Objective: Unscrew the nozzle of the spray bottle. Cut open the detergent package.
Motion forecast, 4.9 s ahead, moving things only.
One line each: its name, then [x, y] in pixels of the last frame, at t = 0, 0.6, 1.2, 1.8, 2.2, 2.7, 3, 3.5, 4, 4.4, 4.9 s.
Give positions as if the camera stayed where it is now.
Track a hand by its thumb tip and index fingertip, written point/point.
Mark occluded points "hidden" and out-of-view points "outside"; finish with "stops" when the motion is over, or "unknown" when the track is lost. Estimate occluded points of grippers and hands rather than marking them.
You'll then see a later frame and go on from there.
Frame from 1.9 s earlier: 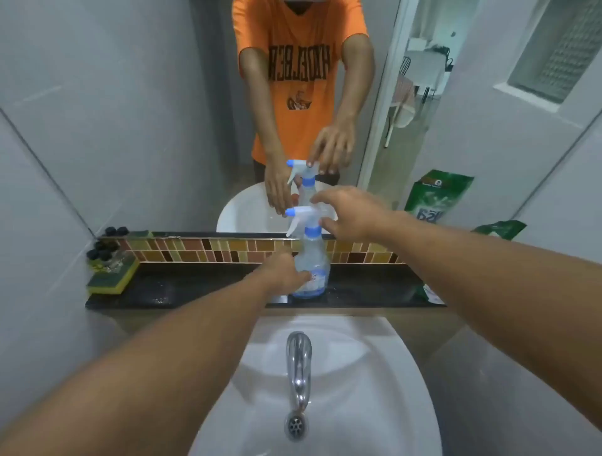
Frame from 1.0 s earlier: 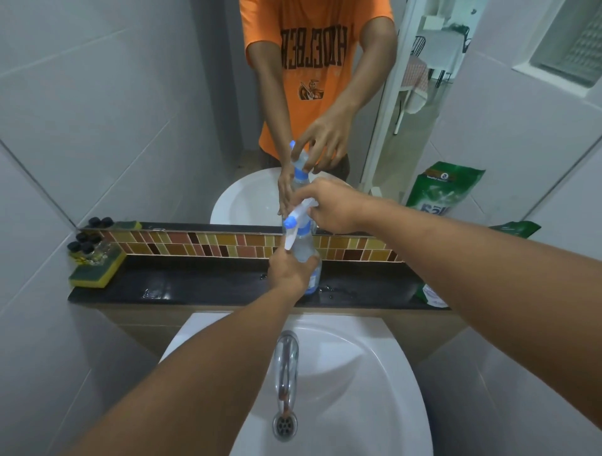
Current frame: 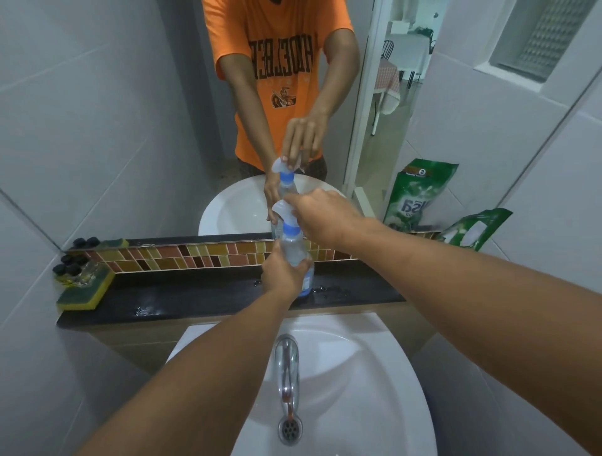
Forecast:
white and blue spray nozzle with tube: [287, 216] [329, 165] [425, 141] [379, 226] [356, 270] [353, 281] [353, 285] [356, 289] stops
left hand: [311, 254]/[287, 243] [310, 256]/[287, 241] [311, 256]/[287, 242] [312, 256]/[287, 241] [311, 257]/[287, 240] [310, 259]/[286, 239] [311, 271]/[287, 247] [292, 304]/[274, 301] [364, 303]/[348, 298] [409, 295]/[391, 287] [428, 274]/[408, 257]
right hand: [298, 218]/[286, 193] [342, 157]/[330, 144] [445, 136]/[435, 128] [389, 220]/[388, 215] [363, 270]/[363, 265] [355, 286]/[361, 276] [361, 296]/[368, 280] [399, 302]/[404, 293] [456, 308]/[454, 296] [468, 294]/[467, 285] [456, 276]/[460, 261]

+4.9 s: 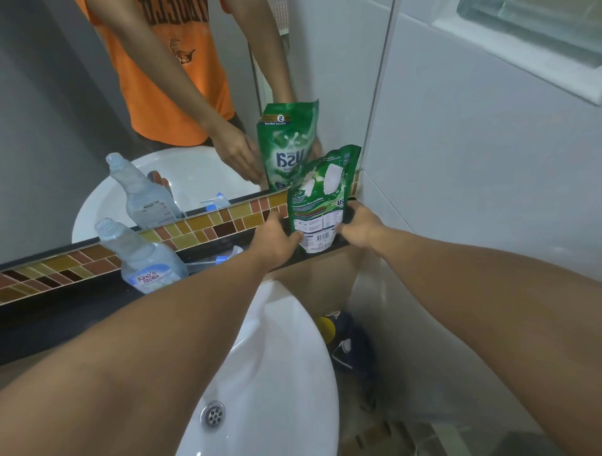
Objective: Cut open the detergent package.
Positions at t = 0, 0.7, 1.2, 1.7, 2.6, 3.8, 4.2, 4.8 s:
green detergent refill pouch: [320, 200] [292, 199] [241, 198] [192, 190] [144, 187] [122, 180] stops
left hand: [301, 232]/[284, 218] [270, 218]/[275, 223] [235, 223]/[245, 229] [206, 219]/[221, 222] [181, 208]/[206, 210] [164, 203]/[198, 205] stops
right hand: [333, 226]/[339, 209] [317, 211]/[317, 212] [275, 201]/[280, 202] [226, 179]/[236, 175] [151, 151]/[153, 133] [110, 149]/[114, 129] [103, 146]/[109, 126] [99, 142]/[103, 121]

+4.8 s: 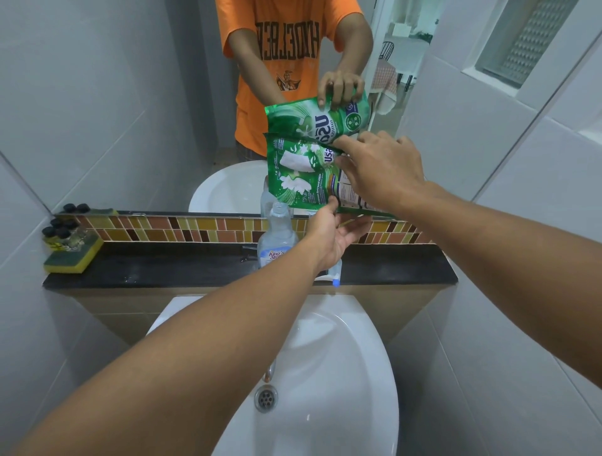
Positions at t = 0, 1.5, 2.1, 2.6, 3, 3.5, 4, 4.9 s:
green detergent refill pouch: [331, 178] [333, 159] [333, 177] [329, 193] [330, 191] [330, 191] [335, 192] [334, 184]
left hand: [334, 200]/[350, 208] [337, 185]/[355, 193] [333, 202]/[348, 211] [325, 214]/[337, 223] [321, 210]/[327, 218] [322, 210]/[327, 220] [333, 214]/[340, 223] [335, 207]/[344, 212]
right hand: [336, 151]/[336, 138] [344, 128]/[343, 117] [342, 154]/[342, 145] [352, 178]/[351, 166] [361, 184]/[363, 180] [360, 183]/[362, 176] [361, 176]/[359, 166] [345, 156]/[343, 148]

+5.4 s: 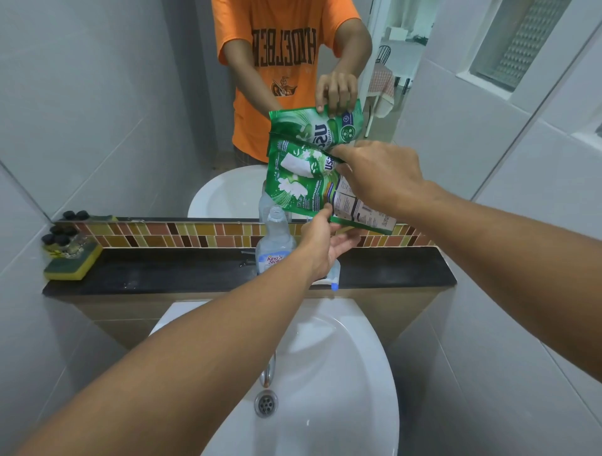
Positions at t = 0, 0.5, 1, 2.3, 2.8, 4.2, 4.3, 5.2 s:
green detergent refill pouch: [329, 186] [330, 181] [324, 177] [325, 160] [325, 174] [326, 185] [325, 186] [329, 190]
left hand: [331, 208]/[340, 214] [332, 204]/[344, 210] [326, 202]/[337, 207] [327, 187]/[340, 192] [328, 199]/[341, 204] [326, 207]/[341, 213] [327, 209]/[340, 214] [329, 214]/[340, 222]
right hand: [336, 157]/[337, 148] [336, 151]/[335, 141] [331, 148]/[329, 137] [332, 129]/[333, 117] [334, 145]/[332, 136] [335, 158]/[330, 146] [334, 160]/[330, 147] [344, 165]/[345, 156]

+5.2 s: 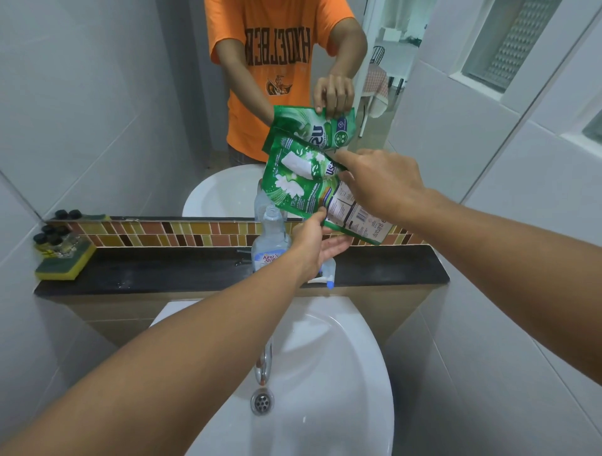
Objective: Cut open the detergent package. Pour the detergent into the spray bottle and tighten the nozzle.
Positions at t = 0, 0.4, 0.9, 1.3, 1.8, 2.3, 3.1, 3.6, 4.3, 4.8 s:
green detergent refill pouch: [325, 189] [326, 195] [345, 198] [382, 208] [420, 220] [427, 229] [427, 232] stops
left hand: [325, 213]/[335, 221] [320, 217]/[325, 223] [329, 217]/[325, 229] [353, 219]/[349, 228] [387, 225]/[385, 231] [393, 233]/[393, 237] [395, 246]/[389, 243] [354, 268]/[350, 268] [271, 278]/[267, 279] [245, 270]/[241, 270]
right hand: [340, 164]/[341, 155] [350, 180]/[347, 170] [375, 203]/[376, 194] [402, 221]/[408, 216] [428, 235]/[434, 230] [432, 244]/[436, 241] [432, 250]/[434, 241] [417, 283]/[424, 279] [351, 274]/[356, 267] [328, 267]/[331, 263]

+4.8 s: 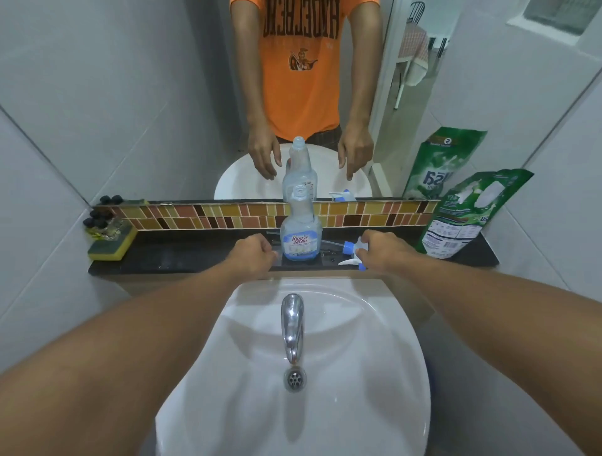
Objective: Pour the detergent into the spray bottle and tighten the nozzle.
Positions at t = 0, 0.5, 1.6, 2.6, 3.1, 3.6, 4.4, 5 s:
white and blue spray nozzle with tube: [358, 251] [357, 251] [378, 253] [414, 209] [433, 202] [423, 131] [318, 146] [298, 174]
left hand: [274, 252]/[269, 252] [308, 215]/[292, 200] [316, 208]/[303, 193] [317, 208]/[303, 194] [317, 208]/[304, 191] [318, 208]/[304, 191] [319, 209]/[303, 189] [322, 204]/[307, 190]
right hand: [359, 249]/[363, 244] [356, 247]/[358, 245] [373, 256]/[377, 247] [408, 211]/[412, 196] [426, 204]/[428, 185] [421, 149]/[415, 127] [326, 163]/[306, 142] [302, 195]/[289, 171]

